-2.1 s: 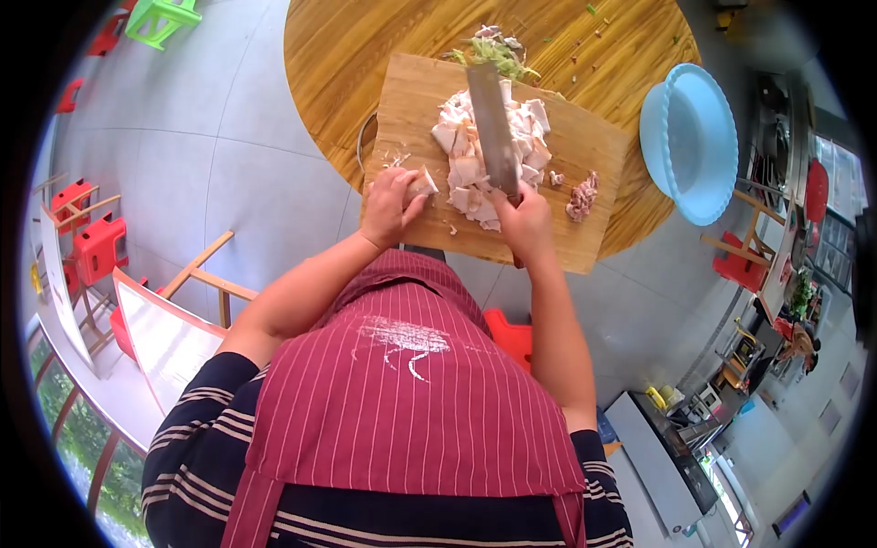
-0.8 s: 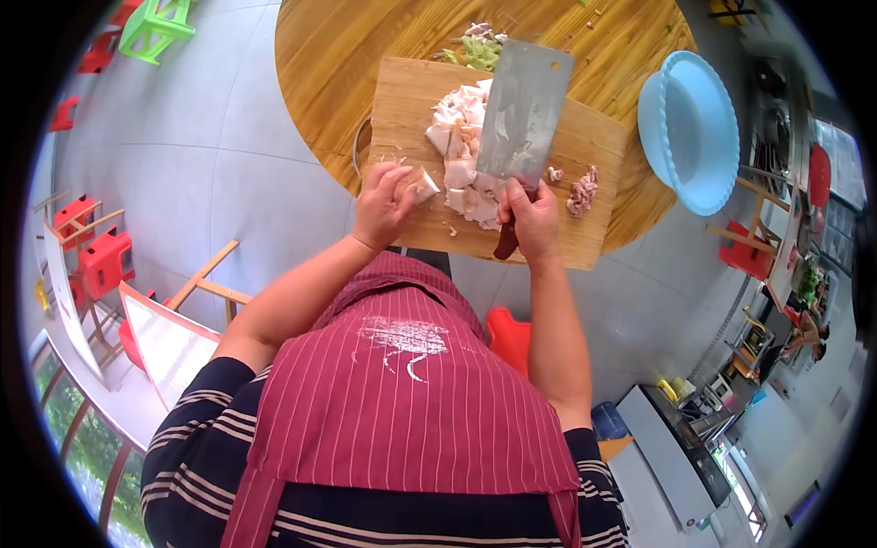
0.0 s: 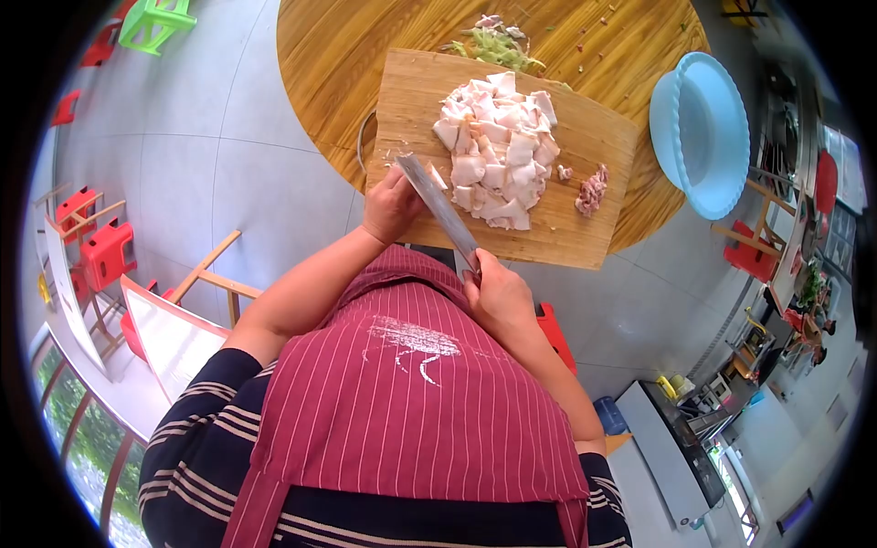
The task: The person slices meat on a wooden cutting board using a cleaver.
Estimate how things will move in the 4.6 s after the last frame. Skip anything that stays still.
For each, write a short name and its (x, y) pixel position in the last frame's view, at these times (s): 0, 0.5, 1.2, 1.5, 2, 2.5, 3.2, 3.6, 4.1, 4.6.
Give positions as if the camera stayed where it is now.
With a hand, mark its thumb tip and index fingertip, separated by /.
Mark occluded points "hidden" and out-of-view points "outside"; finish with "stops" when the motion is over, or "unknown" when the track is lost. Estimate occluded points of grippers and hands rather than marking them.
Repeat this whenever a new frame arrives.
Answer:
steel cleaver with wooden handle: (437, 205) (431, 187) (439, 189) (449, 144) (442, 193) (446, 178) (432, 187) (415, 149) (414, 141) (436, 193)
right hand: (464, 276)/(473, 255) (458, 251)/(461, 233) (464, 250)/(469, 245) (454, 203)/(461, 203) (460, 250)/(465, 240) (463, 231)/(469, 224) (455, 253)/(459, 240) (441, 212)/(447, 202) (439, 201)/(443, 197) (464, 259)/(471, 241)

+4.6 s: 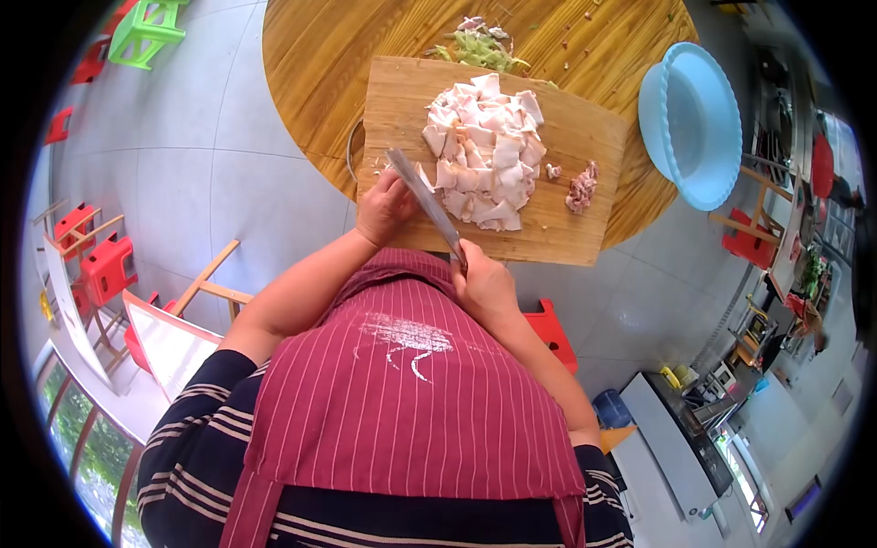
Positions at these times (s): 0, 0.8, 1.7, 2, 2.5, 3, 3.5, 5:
steel cleaver with wooden handle: (425, 199) (428, 208) (412, 202) (403, 174) (422, 152) (409, 203) (402, 188) (408, 206)
right hand: (456, 263)/(462, 244) (455, 274)/(461, 262) (437, 268)/(441, 256) (428, 239)/(433, 231) (435, 207)/(443, 204) (442, 268)/(448, 253) (435, 252)/(440, 242) (442, 270)/(449, 253)

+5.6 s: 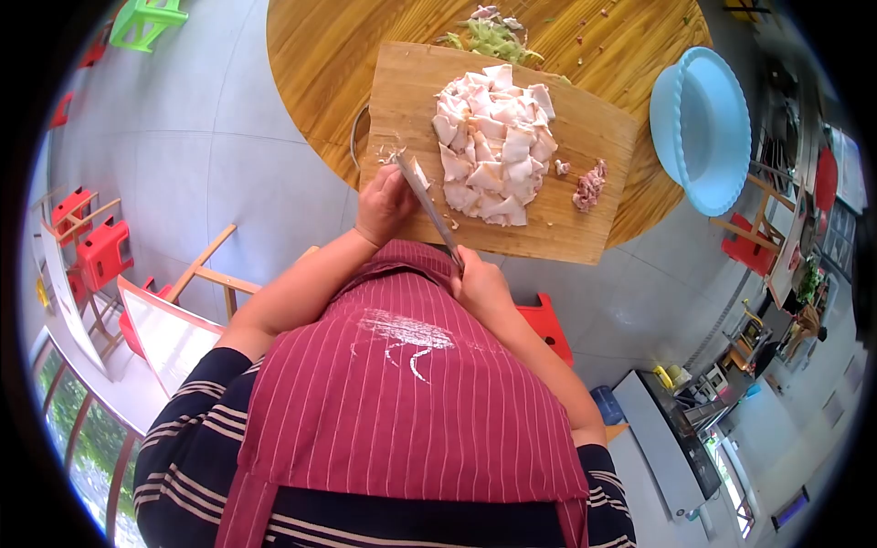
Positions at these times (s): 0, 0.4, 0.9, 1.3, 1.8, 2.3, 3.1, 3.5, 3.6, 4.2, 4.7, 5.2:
steel cleaver with wooden handle: (428, 204) (414, 178) (448, 141) (424, 179) (452, 135) (412, 187) (412, 176) (393, 137) (438, 134) (412, 187) (419, 194) (423, 186)
right hand: (452, 269)/(459, 258) (442, 240)/(443, 228) (457, 202)/(458, 204) (445, 244)/(453, 224) (454, 194)/(456, 194) (441, 252)/(447, 246) (442, 237)/(445, 232) (423, 200)/(429, 192) (451, 194)/(455, 194) (440, 256)/(448, 238) (449, 259)/(455, 248) (449, 251)/(454, 241)

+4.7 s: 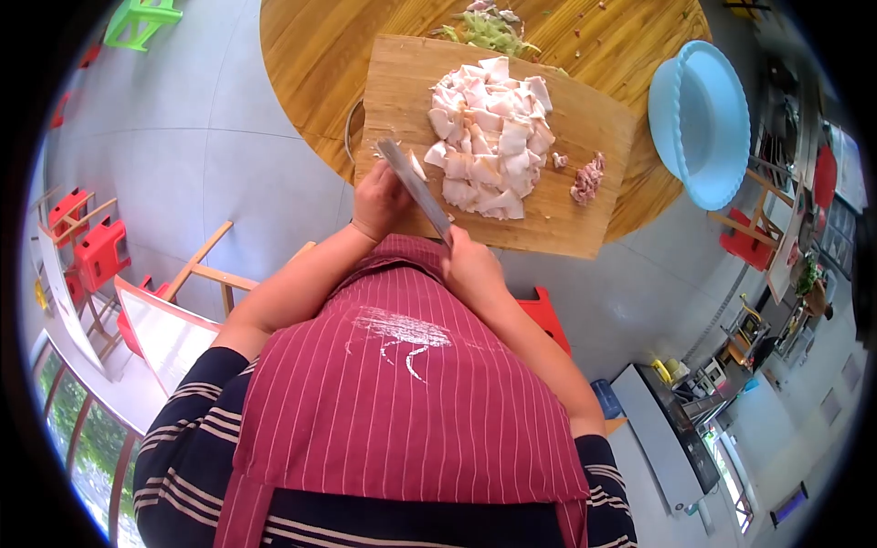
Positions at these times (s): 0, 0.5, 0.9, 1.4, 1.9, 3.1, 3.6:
steel cleaver with wooden handle: (415, 188) (419, 179) (461, 142) (414, 186) (421, 194) (448, 159) (383, 147)
right hand: (445, 253)/(452, 241) (445, 245)/(451, 235) (466, 207)/(466, 203) (443, 256)/(450, 235) (454, 261)/(457, 245) (452, 220)/(459, 207) (423, 209)/(426, 199)

